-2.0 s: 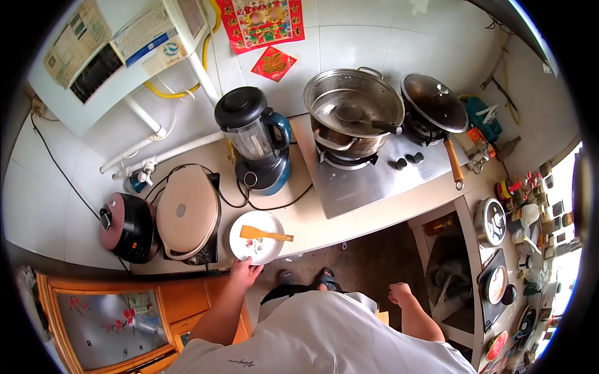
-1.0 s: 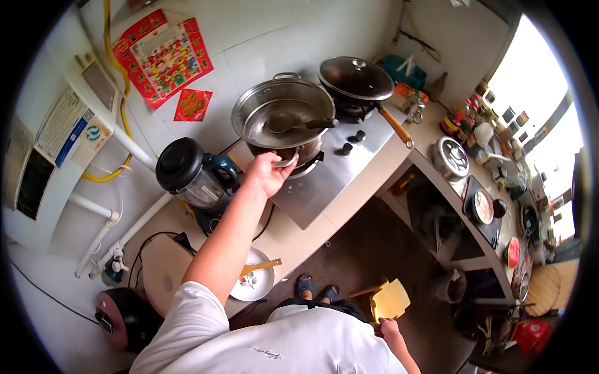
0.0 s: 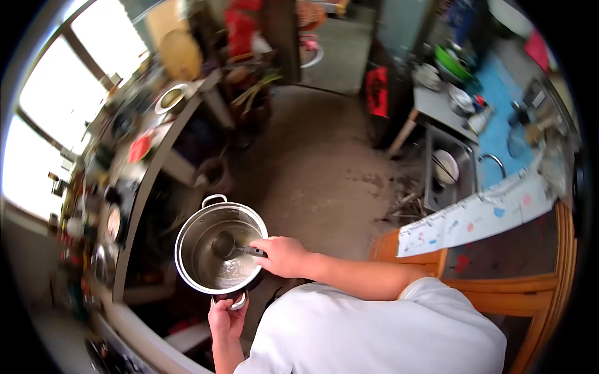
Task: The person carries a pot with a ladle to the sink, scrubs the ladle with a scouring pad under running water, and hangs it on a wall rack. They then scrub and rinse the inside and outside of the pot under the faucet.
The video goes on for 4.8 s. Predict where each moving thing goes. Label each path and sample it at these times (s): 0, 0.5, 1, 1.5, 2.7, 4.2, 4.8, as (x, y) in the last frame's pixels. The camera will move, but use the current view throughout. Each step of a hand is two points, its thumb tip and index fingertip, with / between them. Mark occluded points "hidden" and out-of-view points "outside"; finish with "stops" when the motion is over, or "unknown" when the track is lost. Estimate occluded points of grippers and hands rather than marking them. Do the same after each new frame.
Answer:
stainless steel pot: (221, 249) (340, 140) (419, 112) (460, 129) (456, 157) (463, 149) (463, 149)
steel ladle with black handle: (240, 249) (350, 153) (415, 130) (451, 144) (444, 170) (456, 151) (464, 148)
steel wool scouring pad: hidden (437, 201) (437, 201) (437, 201) (437, 201) (474, 178) (471, 177)
left hand: (231, 302)/(224, 283) (319, 151)/(325, 143) (396, 99)/(401, 100) (447, 109)/(451, 114) (444, 128)/(446, 132) (463, 132)/(461, 131) (465, 119)/(463, 120)
right hand: (259, 260)/(254, 244) (372, 158)/(377, 151) (423, 127)/(430, 132) (458, 136)/(459, 144) (483, 205)/(480, 209) (481, 183)/(480, 181) (472, 169)/(468, 179)

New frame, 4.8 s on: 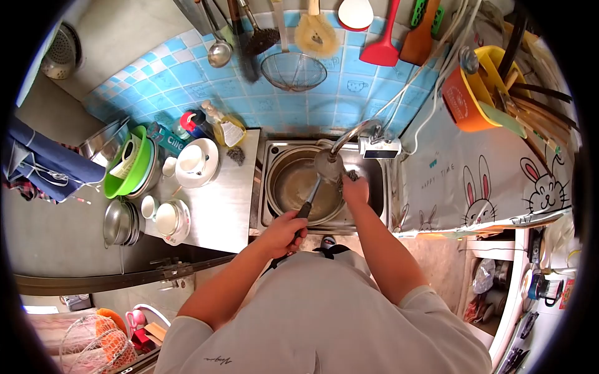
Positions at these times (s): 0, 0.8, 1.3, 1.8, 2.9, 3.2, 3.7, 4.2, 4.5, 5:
steel ladle with black handle: (314, 190) (318, 190) (311, 185) (309, 186) (297, 191) (292, 195) (295, 201) (291, 197) (291, 193) (286, 191)
steel wool scouring pad: (352, 176) (333, 174) (334, 168) (339, 169) (312, 174) (315, 171) (313, 180) (317, 178) (317, 181) (312, 181)
left hand: (306, 221)/(304, 223) (322, 227)/(321, 227) (295, 218)/(301, 215) (281, 215)/(284, 213) (291, 226)/(282, 212) (284, 235)/(279, 220) (279, 239)/(278, 218) (267, 232)/(271, 209) (270, 231)/(274, 209) (264, 227)/(268, 206)
right hand: (345, 177)/(355, 181) (331, 167)/(328, 171) (330, 162)/(330, 164) (339, 175)/(335, 160) (313, 164)/(311, 167) (318, 162)/(314, 169) (319, 168)/(312, 174) (317, 156)/(317, 160) (322, 166)/(316, 172) (311, 167)/(307, 168)

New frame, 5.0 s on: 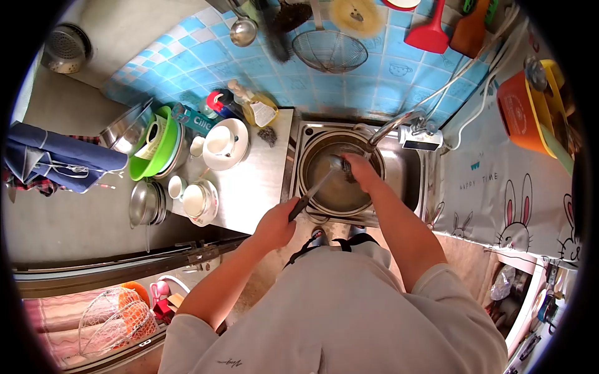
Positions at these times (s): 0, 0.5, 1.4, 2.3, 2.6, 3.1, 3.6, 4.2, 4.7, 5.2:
steel ladle with black handle: (319, 183) (330, 177) (345, 166) (306, 196) (305, 191) (313, 199) (345, 178) (351, 188) (349, 190) (351, 183)
steel wool scouring pad: (347, 169) (361, 158) (383, 168) (345, 171) (330, 172) (354, 178) (381, 178) (373, 165) (376, 151) (363, 168)
left hand: (293, 221)/(298, 198) (299, 212)/(308, 189) (315, 197)/(319, 179) (288, 222)/(292, 202) (280, 223)/(283, 202) (281, 232)/(284, 213) (320, 202)/(330, 202) (329, 213)/(340, 217) (327, 210)/(338, 214) (336, 209)/(348, 209)
right hand: (347, 154)/(342, 154) (358, 146)/(357, 148) (384, 154)/(384, 151) (311, 174)/(310, 170) (331, 154)/(330, 153) (341, 165)/(341, 175) (381, 158)/(377, 159) (380, 153)/(382, 152) (373, 156)/(384, 151) (364, 154)/(362, 160)

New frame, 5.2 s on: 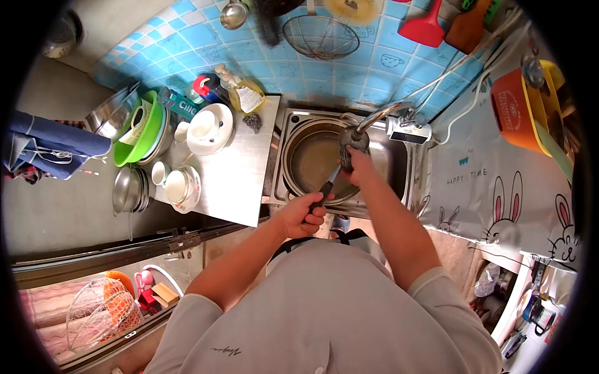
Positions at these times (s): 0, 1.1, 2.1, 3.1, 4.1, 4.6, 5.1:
steel ladle with black handle: (336, 171) (333, 170) (337, 165) (324, 176) (329, 158) (322, 173) (309, 175)
steel wool scouring pad: (348, 157) (359, 145) (339, 164) (355, 152) (326, 171) (339, 159) (344, 158)
left hand: (320, 197)/(331, 198) (306, 192)/(317, 196) (322, 190)/(333, 193) (305, 202)/(316, 206) (320, 194)/(319, 187) (308, 212)/(303, 192) (281, 212)/(286, 191)
right hand: (350, 143)/(348, 149) (362, 154)/(364, 141) (340, 151)/(340, 152) (349, 144)/(354, 150) (321, 163)/(320, 160) (348, 146)/(342, 152) (339, 143)/(338, 147)

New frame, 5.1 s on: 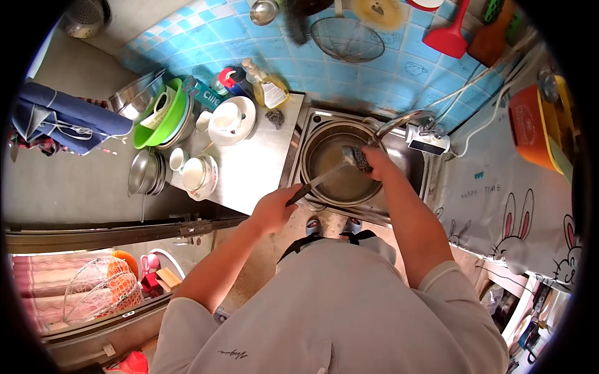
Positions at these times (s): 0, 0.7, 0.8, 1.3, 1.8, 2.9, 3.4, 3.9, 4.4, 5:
steel ladle with black handle: (327, 174) (390, 155) (393, 155) (379, 152) (364, 155) (334, 162) (321, 160) (315, 168) (340, 61) (459, 13)
steel wool scouring pad: (362, 161) (419, 184) (420, 187) (418, 177) (409, 174) (379, 171) (380, 189) (376, 196) (381, 190) (400, 198)
left hand: (295, 207)/(302, 187) (361, 151)/(365, 144) (362, 150)/(365, 142) (351, 154)/(353, 149) (343, 160)/(339, 159) (310, 183)/(308, 182) (291, 192)/(298, 173) (285, 175)/(299, 176) (356, 22)/(354, 34) unknown
right hand: (359, 145)/(357, 150) (424, 175)/(420, 174) (427, 177)/(423, 176) (423, 165)/(419, 165) (410, 160)/(406, 153) (382, 164)/(386, 163) (382, 180)/(385, 180) (381, 186)/(381, 185) (386, 181)/(384, 180) (406, 189)/(403, 187)

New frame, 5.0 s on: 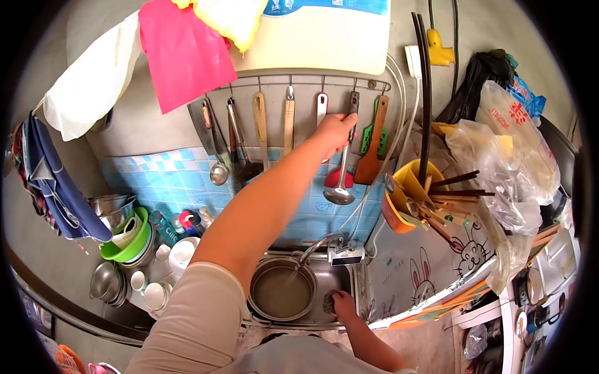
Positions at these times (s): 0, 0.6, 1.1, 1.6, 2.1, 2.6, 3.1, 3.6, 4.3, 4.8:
steel ladle with black handle: (345, 154) (335, 187) (335, 187) (335, 187) (335, 187) (335, 187) (335, 187) (335, 187) (335, 187) hidden
steel wool scouring pad: (330, 302) (311, 298) (281, 290) (274, 294) (268, 298) (261, 301) (256, 280) (274, 268) hidden hidden
left hand: (358, 116)/(356, 125) (274, 257)/(266, 246) (259, 307)/(256, 312) (258, 305)/(259, 307) (261, 306)/(261, 306) (264, 303)/(263, 304) (264, 304)/(264, 305) (264, 307)/(265, 308) (260, 307)/(259, 306) (246, 296)/(257, 306)
right hand: (334, 294)/(331, 294) (315, 287)/(314, 289) (287, 293)/(291, 288) (290, 294)/(292, 294) (291, 301)/(292, 297) (261, 299)/(259, 297) (254, 277)/(256, 275) (272, 266)/(274, 265) (284, 317)/(284, 317) (256, 289)/(254, 287)

